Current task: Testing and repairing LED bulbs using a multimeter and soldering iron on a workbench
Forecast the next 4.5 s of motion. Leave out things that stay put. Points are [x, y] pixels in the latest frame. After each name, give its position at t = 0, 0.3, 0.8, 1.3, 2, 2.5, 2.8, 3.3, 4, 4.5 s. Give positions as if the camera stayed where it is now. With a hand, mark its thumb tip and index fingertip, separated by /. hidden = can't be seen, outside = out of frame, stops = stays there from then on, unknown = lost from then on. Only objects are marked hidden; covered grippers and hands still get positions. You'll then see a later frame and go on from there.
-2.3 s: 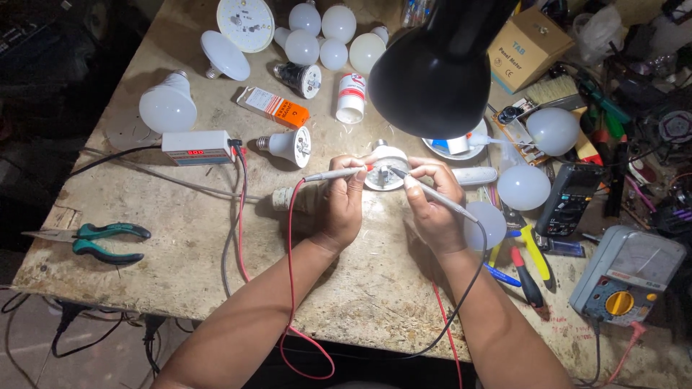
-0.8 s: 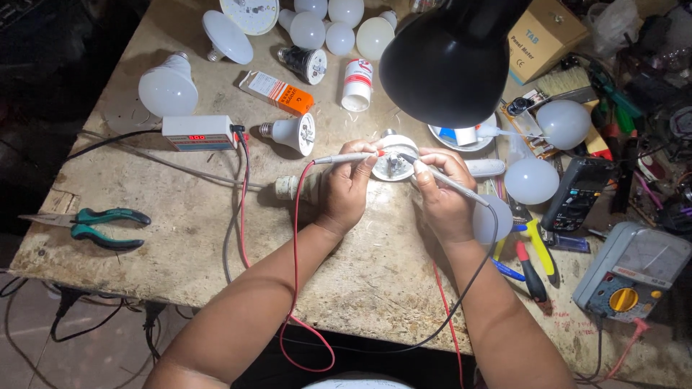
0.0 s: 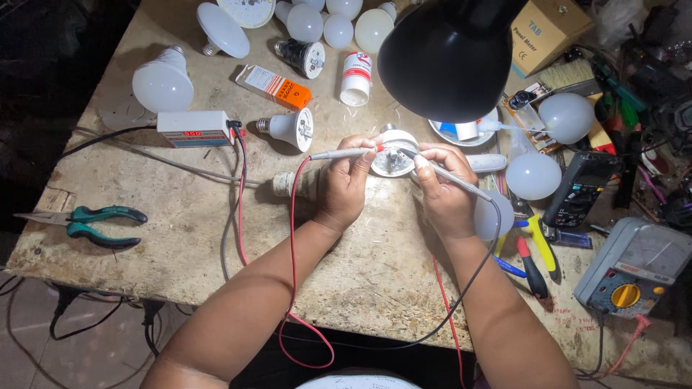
grey test probe with red lead: [344, 152] [344, 152] [347, 138] [344, 138] [344, 139] [344, 139] [344, 138] [339, 138] stops
grey test probe with black lead: [448, 175] [449, 175] [450, 169] [451, 168] [449, 174] [447, 170] [447, 170] [466, 185] [395, 245] [395, 245]
right hand: [419, 158]/[422, 158] [419, 157]/[421, 157] [425, 155]/[426, 151] [425, 152]/[425, 150] [419, 156]/[423, 153] [418, 153]/[422, 150] [418, 154]/[421, 149] [440, 166]/[443, 158] [503, 254]/[508, 243] [487, 268]/[493, 260]

